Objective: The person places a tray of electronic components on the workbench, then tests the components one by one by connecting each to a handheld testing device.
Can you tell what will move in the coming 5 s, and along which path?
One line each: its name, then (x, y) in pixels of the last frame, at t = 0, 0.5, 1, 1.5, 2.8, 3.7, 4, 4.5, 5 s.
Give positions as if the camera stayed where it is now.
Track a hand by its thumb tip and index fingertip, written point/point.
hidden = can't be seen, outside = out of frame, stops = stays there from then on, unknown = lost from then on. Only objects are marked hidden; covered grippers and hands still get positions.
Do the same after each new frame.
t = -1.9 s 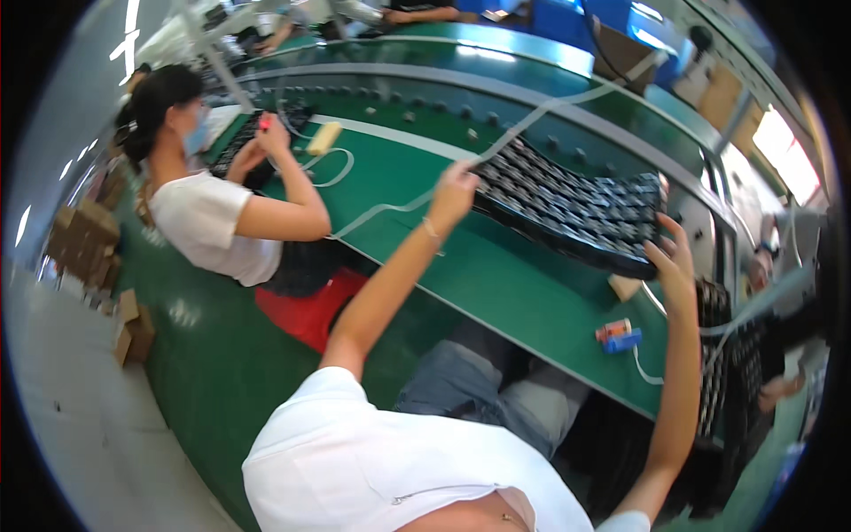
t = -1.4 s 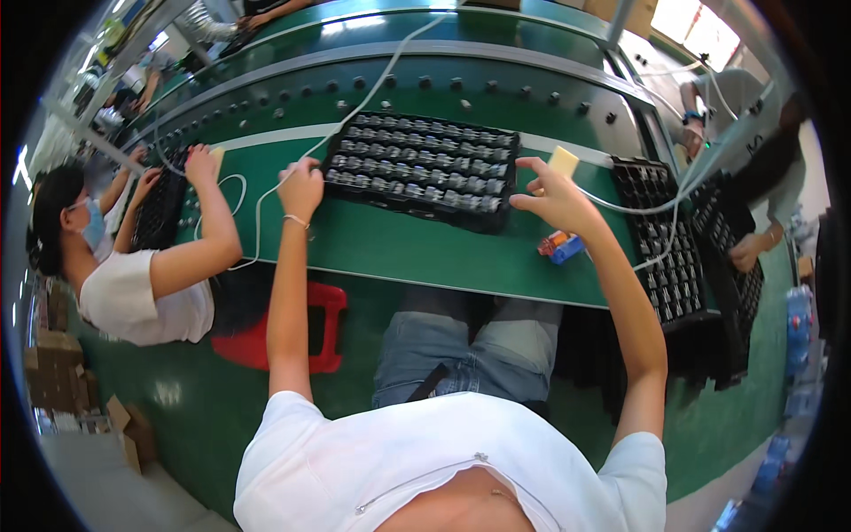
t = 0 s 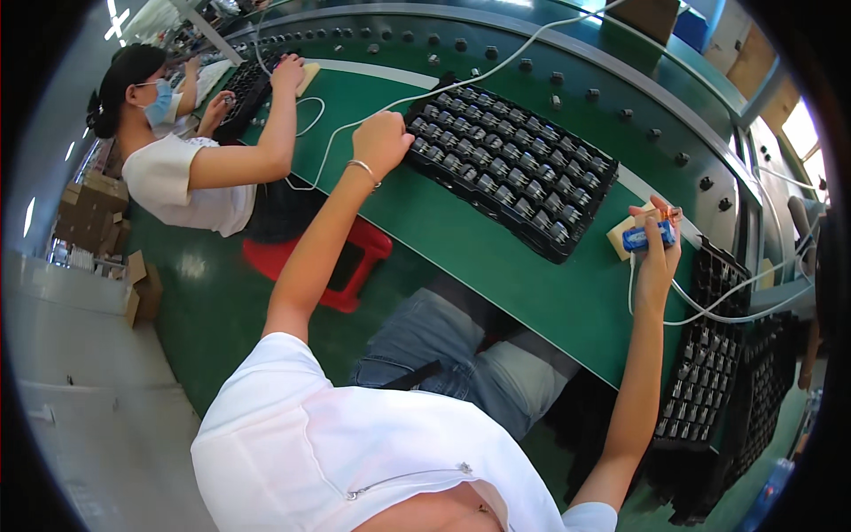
blue and orange handheld tester: (650, 230) (644, 232) (646, 235) (643, 229) (642, 229) (658, 224) (659, 222) (661, 219) (675, 160)
small gray pronged component: hidden hidden (550, 180) (624, 216) (616, 221) hidden hidden hidden hidden
small gray pronged component: hidden hidden hidden hidden hidden (417, 133) (542, 172) (587, 156) (579, 151)
left hand: (410, 136)/(398, 134) (402, 131)/(398, 126) (544, 163)/(555, 182) (619, 221)/(606, 212) (617, 230)/(610, 200) (418, 135)/(405, 135) (532, 158)/(541, 167) (580, 142)/(600, 149) (573, 139)/(582, 152)
right hand: (651, 213)/(651, 197) (646, 211)/(644, 195) (659, 214)/(647, 198) (652, 217)/(638, 205) (648, 227)/(633, 212) (638, 227)/(660, 216) (638, 226)/(660, 215) (639, 221)/(663, 209) (658, 162)/(675, 159)

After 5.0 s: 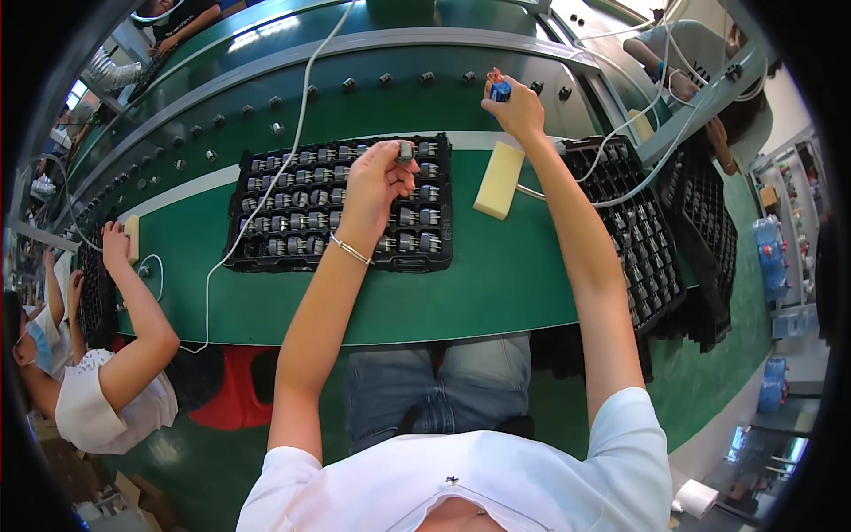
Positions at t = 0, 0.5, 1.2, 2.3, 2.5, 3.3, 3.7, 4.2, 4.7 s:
blue and orange handheld tester: (499, 89) (492, 96) (488, 171) (522, 162) (521, 159) (522, 160) (498, 100) (480, 82) (494, 159)
small gray pronged component: (404, 150) (422, 153) (464, 188) hidden hidden hidden hidden hidden (465, 119)
small gray pronged component: hidden hidden hidden hidden (309, 208) (418, 153) (428, 162) (435, 153) (458, 171)
left hand: (392, 143)/(408, 149) (423, 152)/(416, 158) (461, 186)/(449, 184) (270, 235)/(257, 245) (306, 206)/(297, 208) (405, 140)/(428, 147) (425, 145)/(426, 152) (431, 146)/(429, 147) (463, 177)/(450, 173)
right hand: (484, 102)/(499, 88) (473, 105)/(480, 94) (479, 168)/(470, 169) (504, 173)/(520, 158) (503, 171)/(519, 157) (502, 173)/(520, 156) (480, 112)/(496, 101) (471, 98)/(482, 86) (481, 157)/(477, 147)

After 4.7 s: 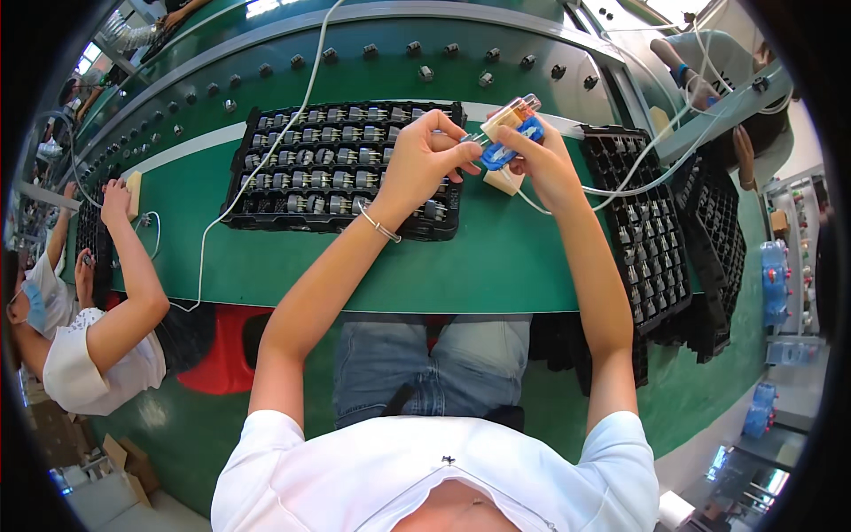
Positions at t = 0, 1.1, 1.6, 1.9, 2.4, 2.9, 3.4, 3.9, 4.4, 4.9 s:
blue and orange handheld tester: (511, 133) (542, 142) (538, 140) (536, 137) (539, 136) (537, 88) (508, 65) (516, 93) (513, 144) (546, 143)
small gray pronged component: (472, 141) hidden hidden hidden hidden hidden hidden hidden (447, 74) (447, 74)
small gray pronged component: hidden hidden hidden hidden (411, 103) (411, 115) (424, 113) (461, 118) (483, 152) hidden
left hand: (476, 147)/(463, 143) (247, 173)/(233, 181) (243, 169)/(234, 175) (240, 152)/(238, 147) (397, 95)/(423, 91) (399, 94)/(425, 105) (413, 106)/(434, 103) (455, 121)/(451, 112) (484, 164)/(473, 152) (363, 127)/(333, 138)
right hand: (497, 129)/(493, 120) (528, 156)/(545, 122) (521, 154)/(538, 134) (520, 152)/(538, 130) (520, 152)/(538, 127) (516, 100)/(529, 88) (496, 78)/(512, 64) (500, 96)/(502, 88) (505, 146)/(493, 134) (529, 148)/(543, 124)

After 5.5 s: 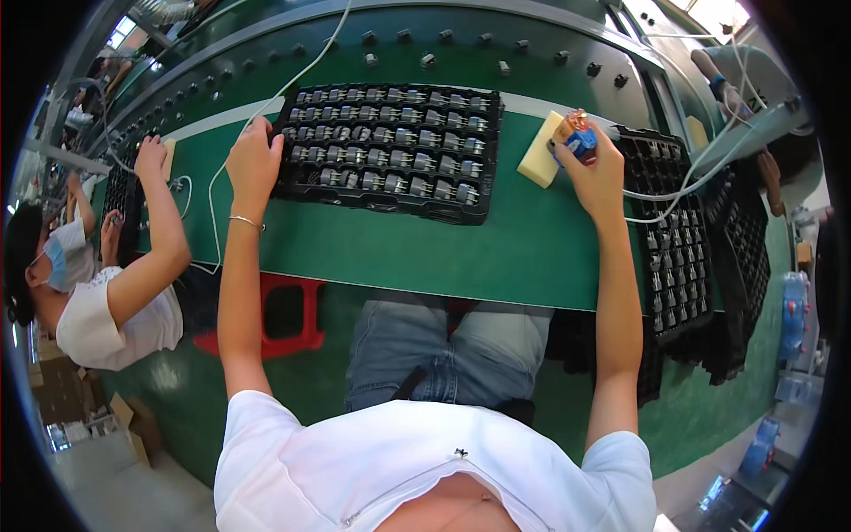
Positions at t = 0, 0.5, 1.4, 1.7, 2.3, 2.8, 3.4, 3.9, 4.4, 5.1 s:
blue and orange handheld tester: (577, 137) (574, 133) (568, 102) (551, 64) (547, 118) (550, 148) (578, 135) (575, 134) stops
small gray pronged component: hidden hidden (464, 102) (477, 121) (501, 125) (521, 161) hidden hidden hidden hidden
left hand: (280, 134)/(268, 137) (282, 128)/(276, 128) (451, 85)/(474, 96) (475, 118)/(489, 113) (499, 139)/(489, 125) (520, 181)/(506, 151) (346, 173)/(319, 184) (343, 173)/(323, 179) (342, 174)/(328, 177) (369, 144)/(362, 148)
right hand: (559, 145)/(572, 124) (558, 147)/(571, 126) (548, 111)/(567, 96) (540, 72)/(557, 62) (534, 114)/(531, 96) (542, 155)/(527, 139) (558, 143)/(579, 120) (554, 143)/(572, 123) stops

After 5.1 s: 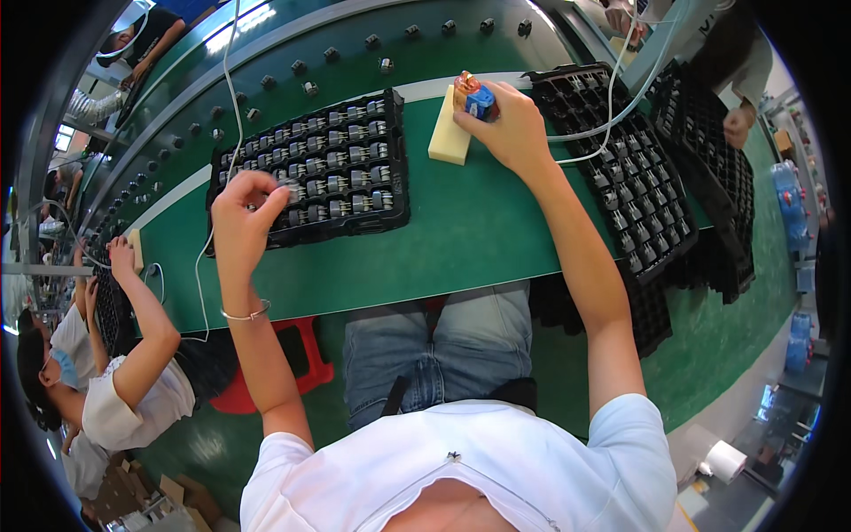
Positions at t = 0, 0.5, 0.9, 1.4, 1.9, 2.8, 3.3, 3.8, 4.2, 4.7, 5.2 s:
blue and orange handheld tester: (475, 97) (472, 97) (477, 99) (476, 99) (477, 99) (441, 40) (443, 35) (445, 51) (447, 112) (445, 121) (441, 124)
small gray pronged component: (291, 190) (360, 109) (372, 125) (384, 131) (390, 133) (377, 122) (396, 123) (396, 120) (410, 132) (413, 134) (409, 141)
left hand: (282, 186)/(278, 191) (349, 102)/(372, 97) (360, 114)/(379, 116) (375, 121)/(391, 123) (383, 124)/(397, 125) (377, 117)/(380, 119) (394, 122)/(398, 117) (401, 129)/(394, 121) (418, 146)/(410, 131) (419, 150)/(406, 138) (416, 149)/(406, 141)
right hand: (459, 116)/(474, 86) (456, 117)/(470, 88) (457, 117)/(471, 91) (457, 118)/(472, 92) (458, 116)/(473, 93) (431, 52)/(446, 42) (432, 46)/(444, 39) (426, 50)/(430, 52) (441, 111)/(435, 101) (437, 122)/(428, 119) (434, 127)/(423, 122)

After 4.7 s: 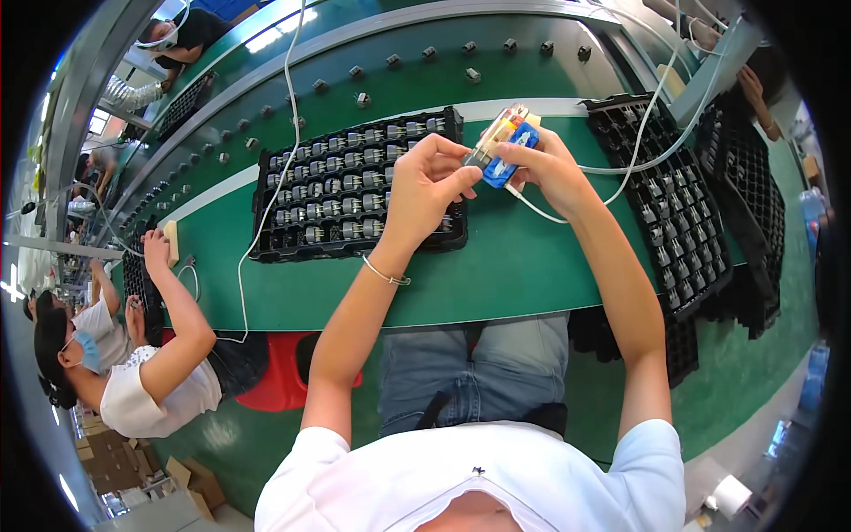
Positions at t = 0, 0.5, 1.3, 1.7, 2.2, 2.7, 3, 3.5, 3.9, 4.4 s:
blue and orange handheld tester: (507, 146) (502, 149) (536, 126) (531, 125) (534, 127) (516, 63) (504, 53) (507, 127) (521, 152) (535, 126)
small gray pronged component: (476, 158) (470, 168) hidden hidden hidden hidden hidden (454, 83) stops
small gray pronged component: hidden hidden hidden (327, 208) (432, 119) (440, 136) (445, 130) (469, 143) (500, 174) hidden
left hand: (480, 174)/(467, 160) (477, 173)/(467, 163) (315, 226)/(296, 239) (319, 208)/(311, 216) (416, 111)/(439, 113) (431, 130)/(441, 126) (437, 132)/(444, 123) (472, 156)/(460, 143) (485, 189)/(448, 175) (351, 223)/(330, 235)
right hand: (500, 148)/(488, 142) (497, 152)/(483, 144) (517, 144)/(534, 116) (514, 144)/(531, 115) (515, 144)/(532, 117) (501, 75)/(512, 68) (493, 67)/(507, 57) (495, 129)/(487, 117) (520, 153)/(499, 137) (519, 142)/(533, 109)

